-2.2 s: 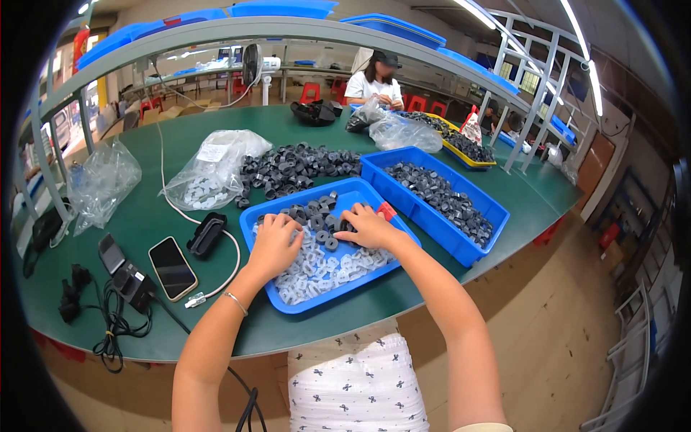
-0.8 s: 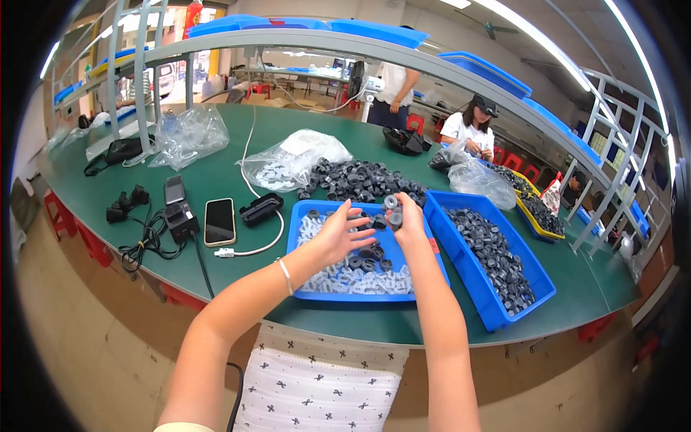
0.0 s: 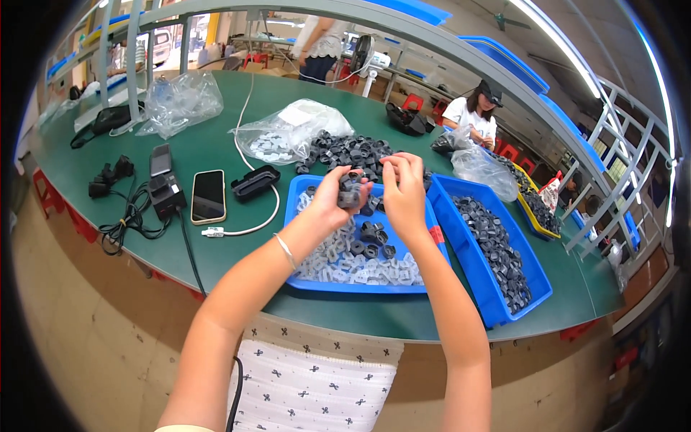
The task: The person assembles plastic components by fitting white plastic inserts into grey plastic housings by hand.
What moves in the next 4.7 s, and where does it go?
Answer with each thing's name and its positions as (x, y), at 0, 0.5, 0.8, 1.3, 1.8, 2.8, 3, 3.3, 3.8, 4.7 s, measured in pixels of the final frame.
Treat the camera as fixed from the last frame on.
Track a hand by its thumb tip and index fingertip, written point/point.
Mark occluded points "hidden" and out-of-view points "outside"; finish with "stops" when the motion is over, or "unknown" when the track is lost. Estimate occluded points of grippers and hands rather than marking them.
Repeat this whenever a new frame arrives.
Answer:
handful of grey plastic housings: (349, 192) (325, 208) (330, 218) (329, 216) (338, 240) hidden hidden hidden (332, 227) (328, 223)
grey plastic housing: hidden hidden hidden (350, 201) (354, 224) (359, 238) (363, 237) (363, 236) (375, 224) (370, 221)
left hand: (345, 165)/(358, 172) (332, 179)/(338, 191) (340, 193)/(347, 195) (352, 209)/(352, 203) (350, 236)/(355, 212) (354, 245)/(367, 222) (360, 252)/(365, 236) (362, 253)/(362, 238) (346, 197)/(343, 222) (349, 222)/(354, 213)
right hand: (389, 164)/(385, 163) (381, 234)/(384, 226) (347, 236)/(351, 228) (371, 215)/(371, 209) (365, 227)/(371, 226) (364, 239)/(365, 230) (367, 248)/(365, 238) (371, 246)/(370, 240) (377, 218)/(374, 213) (375, 227)/(366, 209)

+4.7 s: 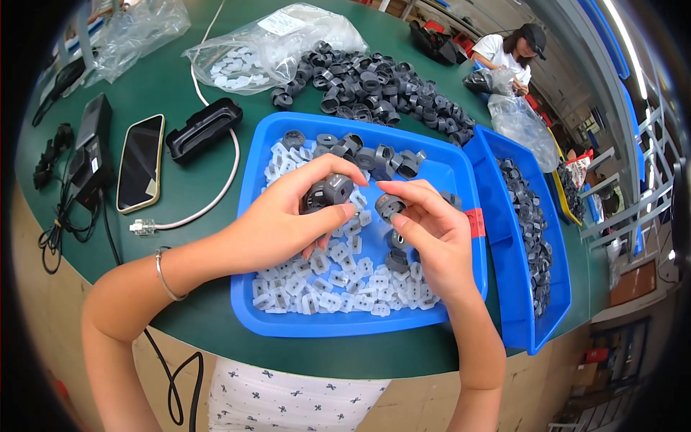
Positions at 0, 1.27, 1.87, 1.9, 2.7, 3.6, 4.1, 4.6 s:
handful of grey plastic housings: (316, 199) (321, 194) (325, 208) (324, 208) (316, 208) (321, 216) (330, 231) (336, 242)
grey plastic housing: (338, 189) (358, 185) (363, 195) (363, 196) (349, 195) (368, 215) (365, 218) (371, 224)
white plastic insert: hidden (368, 219) (406, 208) (406, 208) (392, 220) (403, 231) (386, 215) (377, 221)
left hand: (353, 212)/(363, 190) (359, 201)/(369, 175) (356, 224)/(365, 182) (356, 224)/(363, 183) (348, 217)/(369, 184) (357, 239)/(378, 194) (353, 239)/(361, 208) (359, 243)/(353, 219)
right hand: (396, 218)/(384, 185) (375, 222)/(371, 209) (410, 210)/(406, 196) (411, 211)/(406, 196) (401, 221)/(398, 204) (403, 230)/(405, 211) (388, 226)/(394, 205) (380, 232)/(392, 223)

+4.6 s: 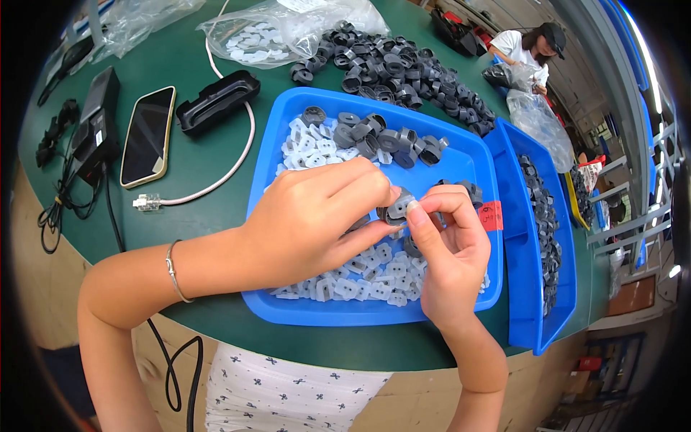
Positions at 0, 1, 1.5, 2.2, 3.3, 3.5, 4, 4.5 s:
grey plastic housing: (395, 208) (399, 230) (400, 242) (407, 248) (400, 229) stops
left hand: (381, 228)/(377, 202) (373, 243)/(405, 219) (377, 247)/(411, 226) (374, 251)/(415, 234) (374, 243)/(402, 215) (372, 245)/(400, 220) (376, 244)/(395, 220) (382, 239)/(392, 223)
right hand: (404, 217)/(418, 209) (403, 227)/(406, 215) (409, 238)/(402, 224) (399, 250)/(396, 231) (407, 237)/(400, 200) (402, 241)/(395, 205) stops

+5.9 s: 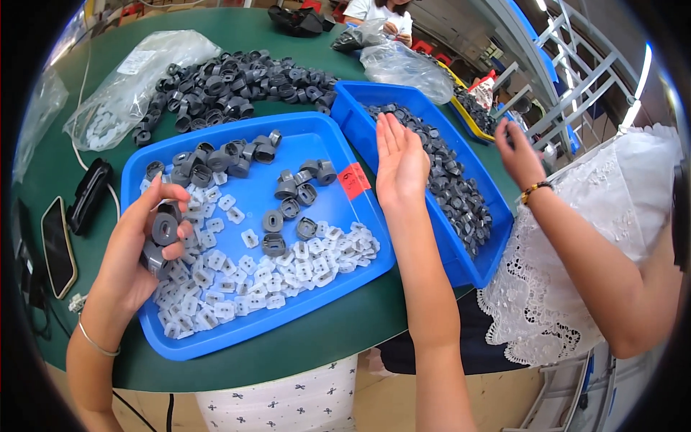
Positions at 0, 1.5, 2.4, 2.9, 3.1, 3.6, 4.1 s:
handful of grey plastic housings: (157, 255) (187, 272) (200, 267) (199, 264) (202, 269) hidden hidden
grey plastic housing: (164, 228) (192, 243) (221, 235) (222, 236) (229, 243) (237, 259) (238, 260)
white plastic insert: hidden (243, 209) (239, 232) (240, 230) (240, 235) hidden hidden
left hand: (165, 182)/(182, 199) (192, 209)/(212, 190) (235, 260)/(228, 216) (228, 259)/(225, 219) (233, 261)/(234, 223) (237, 276)/(248, 231) (235, 275)/(253, 232)
right hand: (409, 129)/(395, 120) (249, 217)/(244, 191) (248, 243)/(241, 217) (248, 234)/(254, 217) (240, 241)/(248, 226) (239, 244)/(238, 229) (248, 259)/(239, 243)

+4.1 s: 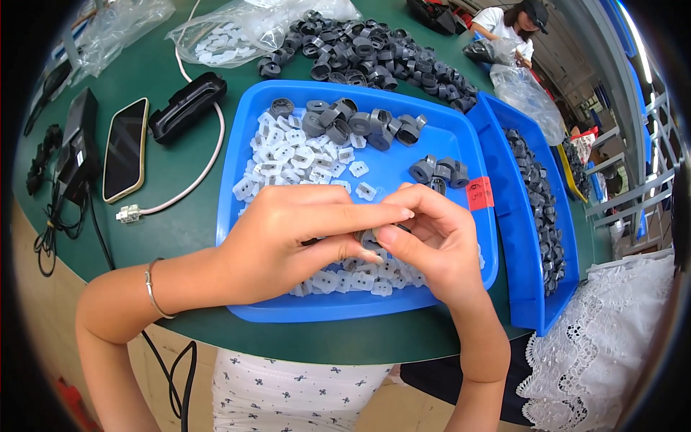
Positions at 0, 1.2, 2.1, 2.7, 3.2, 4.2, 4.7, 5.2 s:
handful of grey plastic housings: hidden hidden hidden hidden (298, 241) (295, 218) (290, 219) (294, 232)
grey plastic housing: (368, 237) (368, 241) (375, 245) (372, 244) (546, 153) hidden hidden hidden
grey plastic housing: hidden hidden hidden hidden (311, 176) (354, 184) (358, 193) (362, 213)
white plastic insert: hidden hidden hidden hidden hidden hidden (408, 184) (397, 212)
left hand: (355, 250)/(403, 214) (356, 256)/(384, 219) (347, 260)/(391, 221) (348, 259)/(394, 218) (341, 192)/(355, 144) (354, 213)/(364, 163) (352, 227)/(371, 177) (358, 247)/(371, 195)
right hand: (380, 239)/(375, 219) (383, 241)/(370, 206) (386, 244)/(373, 216) (386, 242)/(378, 212) (546, 167)/(539, 153) (374, 205)/(371, 187) (408, 195)/(410, 167) (398, 225)/(409, 203)

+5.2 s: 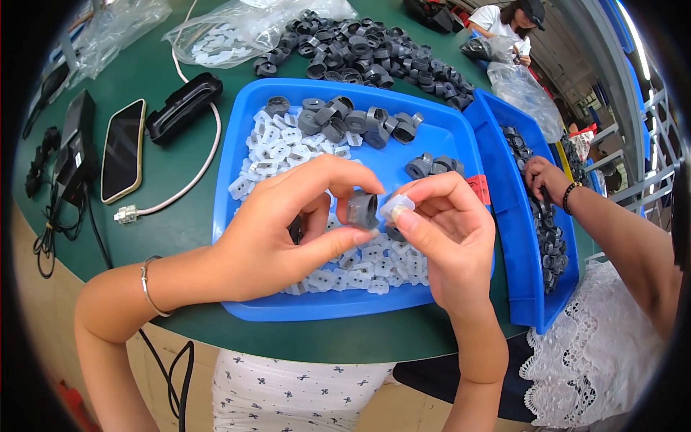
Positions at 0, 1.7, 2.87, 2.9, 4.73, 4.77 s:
grey plastic housing: (362, 210) (375, 264) (370, 234) (369, 233) hidden hidden
white plastic insert: (396, 208) hidden (372, 232) (370, 231) hidden hidden
left hand: (358, 243)/(371, 192) (354, 260)/(392, 248) (352, 253)/(380, 217) (352, 254)/(377, 217) (261, 106)/(292, 129) (270, 106)/(300, 130)
right hand: (398, 221)/(408, 199) (387, 260)/(389, 242) (387, 237)/(378, 198) (387, 239)/(376, 198) (423, 185)/(411, 156) (391, 210)/(377, 179)

